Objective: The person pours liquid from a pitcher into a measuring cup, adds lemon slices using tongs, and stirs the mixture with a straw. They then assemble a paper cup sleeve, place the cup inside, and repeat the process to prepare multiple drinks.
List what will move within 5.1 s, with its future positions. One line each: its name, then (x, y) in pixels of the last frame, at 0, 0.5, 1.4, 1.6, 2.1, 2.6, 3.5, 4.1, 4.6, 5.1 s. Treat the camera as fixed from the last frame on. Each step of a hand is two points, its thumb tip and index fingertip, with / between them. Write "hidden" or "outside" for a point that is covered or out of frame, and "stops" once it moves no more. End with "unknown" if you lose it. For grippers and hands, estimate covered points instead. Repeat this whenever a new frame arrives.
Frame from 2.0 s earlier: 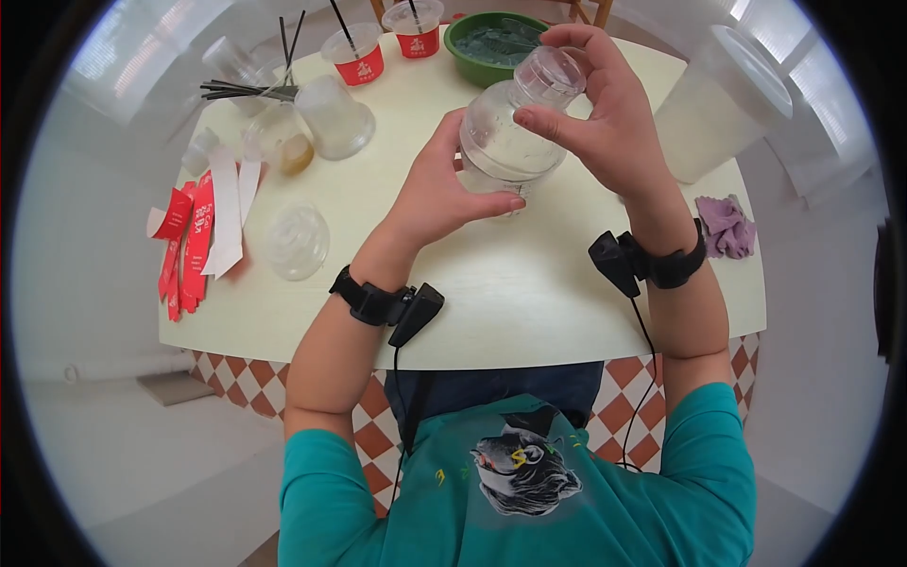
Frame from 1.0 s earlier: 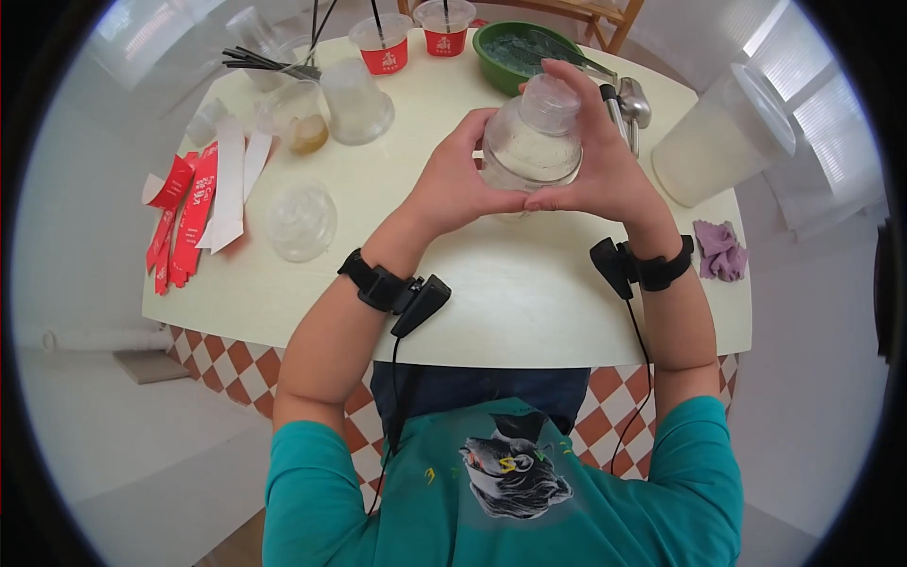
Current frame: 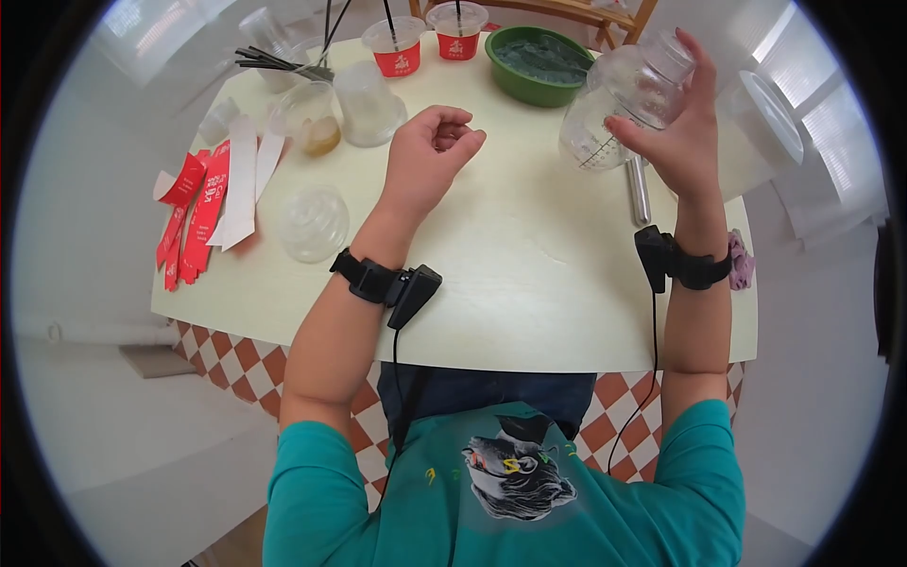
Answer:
clear domed shaker lid: (649, 75) (631, 79) (653, 77) (637, 76) (622, 80) (629, 84) (629, 84) (629, 84) (629, 84) (637, 77)
clear plastic cup: (368, 101) (368, 101) (368, 101) (368, 101) (368, 101) (370, 103) (484, 72) (508, 145) (502, 162) (502, 162)
left hand: (481, 136)/(470, 121) (478, 136)/(469, 122) (480, 138)/(471, 125) (478, 137)/(469, 122) (403, 88)/(378, 65) (377, 82)/(342, 57) (421, 66)/(429, 52) (462, 132)/(468, 115) (454, 110)/(461, 104) (446, 102)/(444, 90)
right hand: (617, 116)/(667, 35) (602, 124)/(651, 36) (605, 120)/(679, 35) (594, 120)/(656, 38) (584, 117)/(648, 51) (597, 102)/(689, 43) (544, 152)/(553, 115) (543, 166)/(543, 169) (585, 118)/(642, 60) (596, 115)/(668, 64)

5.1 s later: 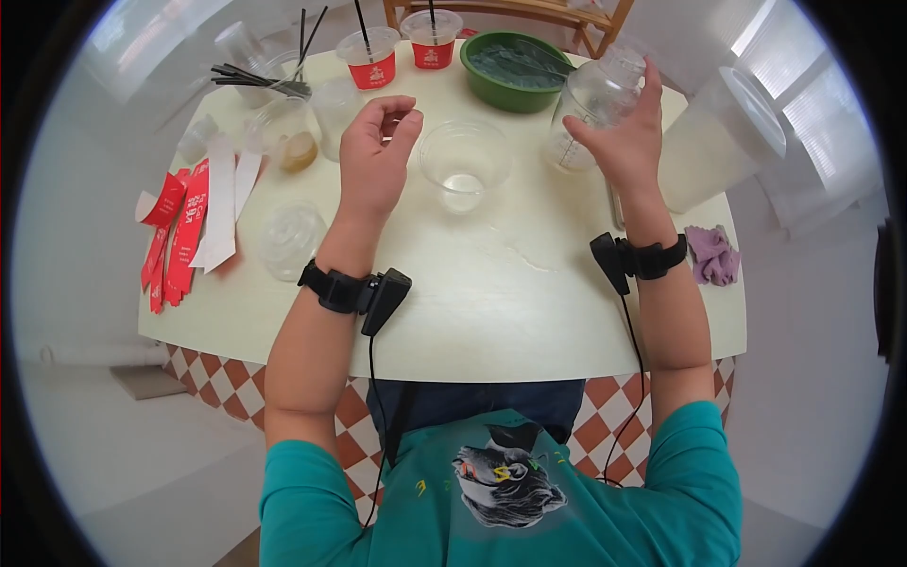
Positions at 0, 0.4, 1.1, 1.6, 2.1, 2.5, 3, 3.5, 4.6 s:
clear measuring shaker cup: (581, 130) (563, 199) (505, 215) (505, 188) (430, 138) (411, 124) (416, 116) (457, 116) (469, 85)
clear domed shaker lid: (612, 78) (653, 116) (585, 137) (636, 95) (608, 83) (570, 128) (568, 134) (566, 136) (559, 136)
left hand: (416, 115)/(415, 102) (532, 250)/(495, 101) (525, 286)/(521, 125) (510, 258)/(485, 105) (448, 206)/(410, 55) (412, 178)/(395, 69) (394, 157)/(442, 75) (420, 115)/(496, 96) (467, 116)/(536, 117)
right hand: (571, 119)/(645, 63) (590, 236)/(654, 59) (549, 268)/(635, 45) (665, 176)/(668, 46) (591, 100)/(631, 62) (552, 157)/(587, 98) (556, 158)/(587, 107) (558, 155)/(582, 112) (553, 151)/(579, 104)

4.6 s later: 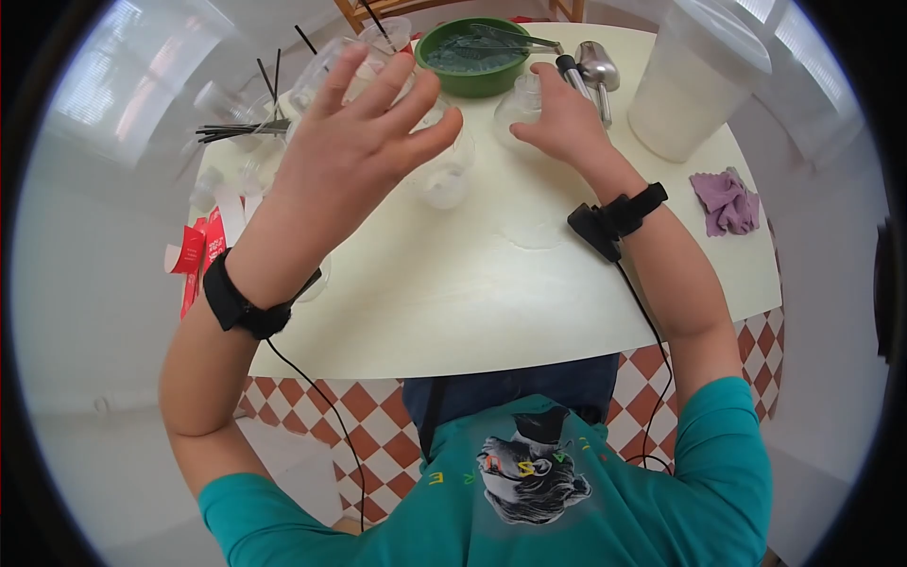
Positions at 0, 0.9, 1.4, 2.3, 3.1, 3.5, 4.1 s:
clear measuring shaker cup: (371, 102) (381, 102) (365, 98) (371, 105) (428, 93) (434, 89) (368, 82)
clear domed shaker lid: (524, 111) (524, 114) (522, 114) (530, 117) (558, 36) (557, 39) (527, 119)
left hand: (385, 128)/(448, 108) (374, 116)/(442, 89) (361, 137)/(350, 54) (401, 128)/(330, 62) (444, 146)/(379, 44) (431, 139)/(399, 33) (382, 107)/(451, 85)
right hand: (520, 127)/(536, 72) (523, 134)/(527, 80) (521, 131)/(530, 79) (525, 111)/(540, 85) (616, 30)/outside (598, 30)/outside (528, 111)/(543, 87)

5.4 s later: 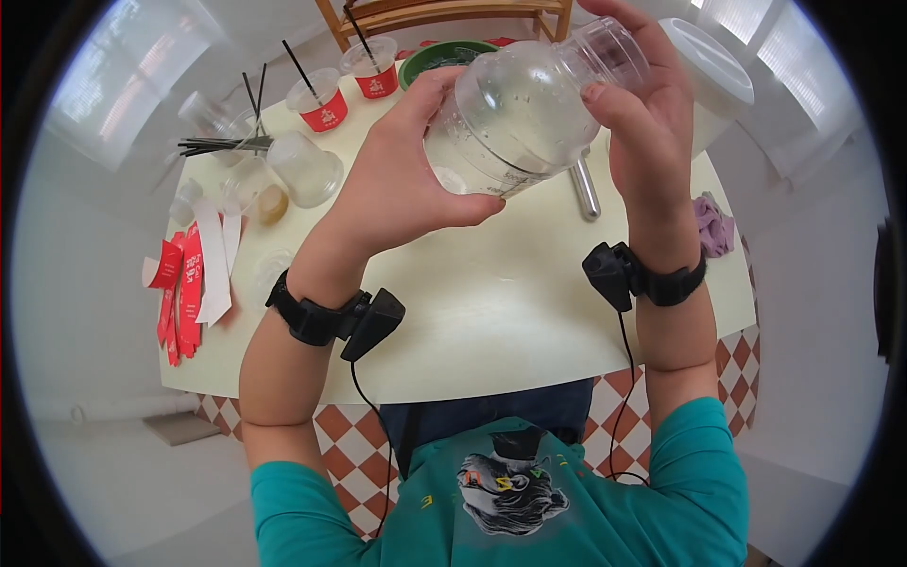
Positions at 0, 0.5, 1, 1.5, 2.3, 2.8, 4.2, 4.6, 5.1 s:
clear measuring shaker cup: (475, 149) (530, 169) (535, 157) (529, 141) (515, 119) stops
clear domed shaker lid: (546, 92) (544, 109) (541, 110) (534, 89) (529, 61) stops
black straw: hidden hidden hidden hidden hidden hidden (223, 141) (184, 75) (462, 104)
left hand: (495, 197)/(476, 80) (560, 208)/(519, 115) (568, 186)/(516, 118) (562, 179)/(491, 119) (207, 193)/(204, 196) (208, 194)/(207, 197) (196, 129)/(189, 137) (118, 89)/(123, 87) (329, 153)/(337, 127)
right hand: (584, 97)/(587, 22) (541, 92)/(529, 22) (546, 113)/(526, 58) (529, 123)/(523, 46) (532, 89)/(548, 26) (530, 88)/(554, 24) (505, 104)/(513, 59) (489, 118)/(498, 73) (551, 81)/(505, 78)

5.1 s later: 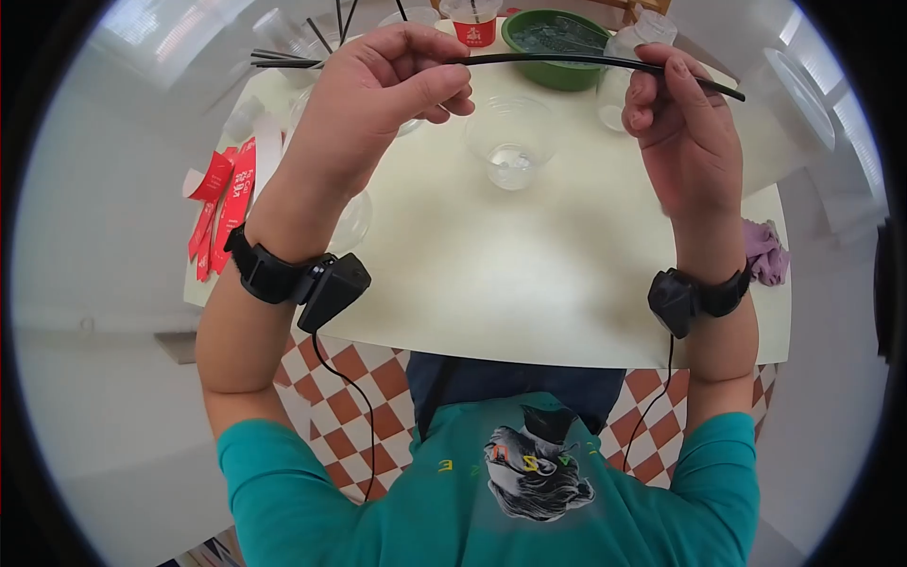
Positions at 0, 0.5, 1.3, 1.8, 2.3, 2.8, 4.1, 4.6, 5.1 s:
clear plastic cup lid: (354, 217) (339, 210) (518, 122) (523, 128) (524, 131) (525, 134) stops
black straw: (595, 60) (609, 64) (648, 60) (623, 82) (590, 105) (547, 120) (534, 125) stops
red paper cup sleeve: (266, 153) (266, 153) (266, 153) (266, 153) (266, 153) (266, 153) (266, 153) (231, 182) (138, 103)
left hand: (444, 69)/(452, 49) (354, 207)/(320, 171) (515, 164)/(505, 76) (537, 169)/(521, 94) (545, 177)/(519, 97) (547, 175)/(535, 103) (275, 207)/(261, 178) (239, 215)/(233, 208) (153, 155)/(145, 152)
right hand: (681, 66)/(636, 49) (679, 65)/(639, 52) (697, 63)/(662, 49) (637, 62)/(618, 69) (588, 90)/(582, 99) (532, 127)/(535, 126) (611, 102)/(636, 46) (627, 111)/(646, 67) (621, 127)/(628, 90)

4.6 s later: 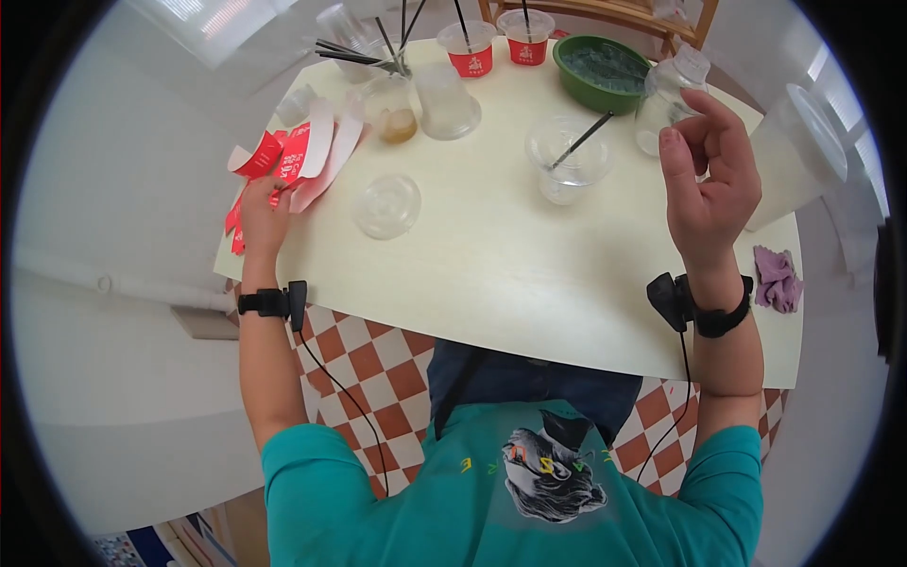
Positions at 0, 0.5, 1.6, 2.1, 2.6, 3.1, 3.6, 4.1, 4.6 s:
red paper cup sleeve: (302, 150) (302, 48) (659, 133) (636, 174) (646, 156) (633, 165) (631, 165) (708, 147) (642, 139)
left hand: (287, 193)/(282, 185) (228, 111)/(219, 107) (581, 43)/(587, 32) (639, 111)/(644, 103) (625, 122)/(618, 132) (630, 135)/(622, 145) (621, 126)/(620, 138) (636, 213)/(637, 66) (621, 207)/(649, 61)
right hand: (664, 131)/(681, 95) (658, 144)/(665, 114) (761, 120)/(726, 87) (626, 165)/(635, 156) (653, 148)/(655, 145) (625, 164)/(632, 154) (634, 160)/(642, 136) (636, 185)/(657, 170) (629, 206)/(632, 182)

